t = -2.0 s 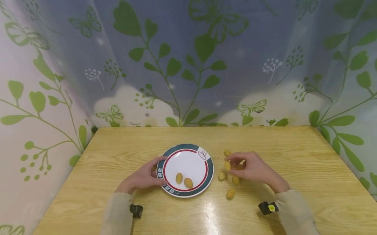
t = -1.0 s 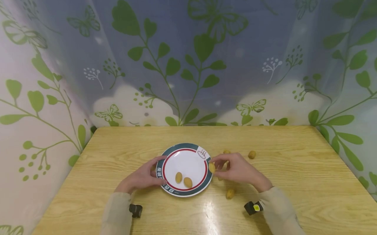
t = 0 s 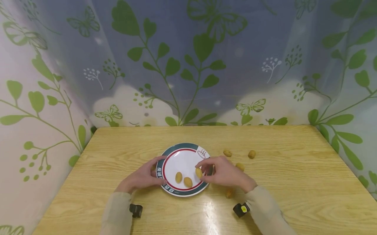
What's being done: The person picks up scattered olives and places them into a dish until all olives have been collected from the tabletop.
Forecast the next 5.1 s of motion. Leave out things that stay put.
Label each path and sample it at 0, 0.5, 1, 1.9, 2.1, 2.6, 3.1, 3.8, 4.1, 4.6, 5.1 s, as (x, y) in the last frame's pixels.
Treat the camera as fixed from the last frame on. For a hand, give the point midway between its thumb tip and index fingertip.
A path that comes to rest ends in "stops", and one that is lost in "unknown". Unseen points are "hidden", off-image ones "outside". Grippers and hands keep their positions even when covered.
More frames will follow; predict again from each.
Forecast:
yellow olive: (199, 173) (197, 176) (196, 179) stops
right hand: (198, 171) (196, 174) (196, 177) (199, 174) (201, 172) (210, 167) (218, 163) (230, 160) (233, 159) (238, 161) (239, 163)

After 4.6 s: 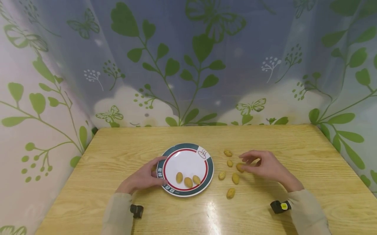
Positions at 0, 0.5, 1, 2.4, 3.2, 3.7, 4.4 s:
yellow olive: (240, 167) (240, 167) (240, 167) (240, 166) (232, 162) (224, 163) (214, 163)
right hand: (238, 161) (240, 163) (240, 163) (237, 164) (230, 161) (222, 161) (212, 162)

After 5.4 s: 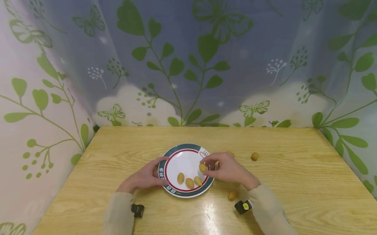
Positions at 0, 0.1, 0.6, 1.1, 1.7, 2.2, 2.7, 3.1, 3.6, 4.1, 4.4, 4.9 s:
yellow olive: (203, 168) (201, 168) (196, 168) (192, 170) (190, 172) stops
right hand: (202, 167) (200, 167) (195, 168) (191, 169) (189, 171) (189, 171) (194, 167) (198, 165) (203, 165) (209, 165) (212, 164) (217, 166)

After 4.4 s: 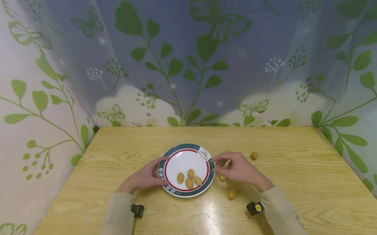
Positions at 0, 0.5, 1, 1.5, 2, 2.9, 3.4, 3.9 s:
right hand: (211, 164) (216, 166) (223, 168) (228, 170) (233, 173) (233, 177) stops

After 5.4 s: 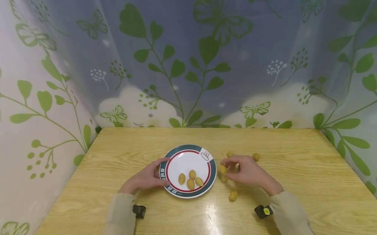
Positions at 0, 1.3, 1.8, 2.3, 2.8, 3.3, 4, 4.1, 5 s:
yellow olive: (223, 169) (205, 170) (203, 172) stops
right hand: (221, 168) (204, 169) (201, 171) (200, 172) (201, 172) (204, 170) (209, 167) (210, 167) (219, 169)

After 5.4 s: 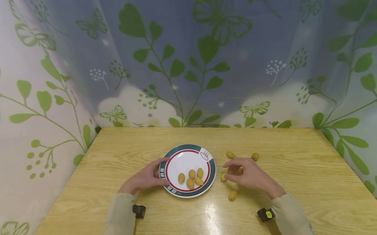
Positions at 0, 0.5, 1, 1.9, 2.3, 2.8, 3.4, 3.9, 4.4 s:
yellow olive: (224, 178) (224, 178) (223, 177) (224, 177) (224, 177) (223, 172) (219, 168) (213, 166) (208, 164)
right hand: (223, 169) (222, 173) (221, 174) (221, 175) (221, 174) (221, 170) (217, 167) (212, 164) (206, 163)

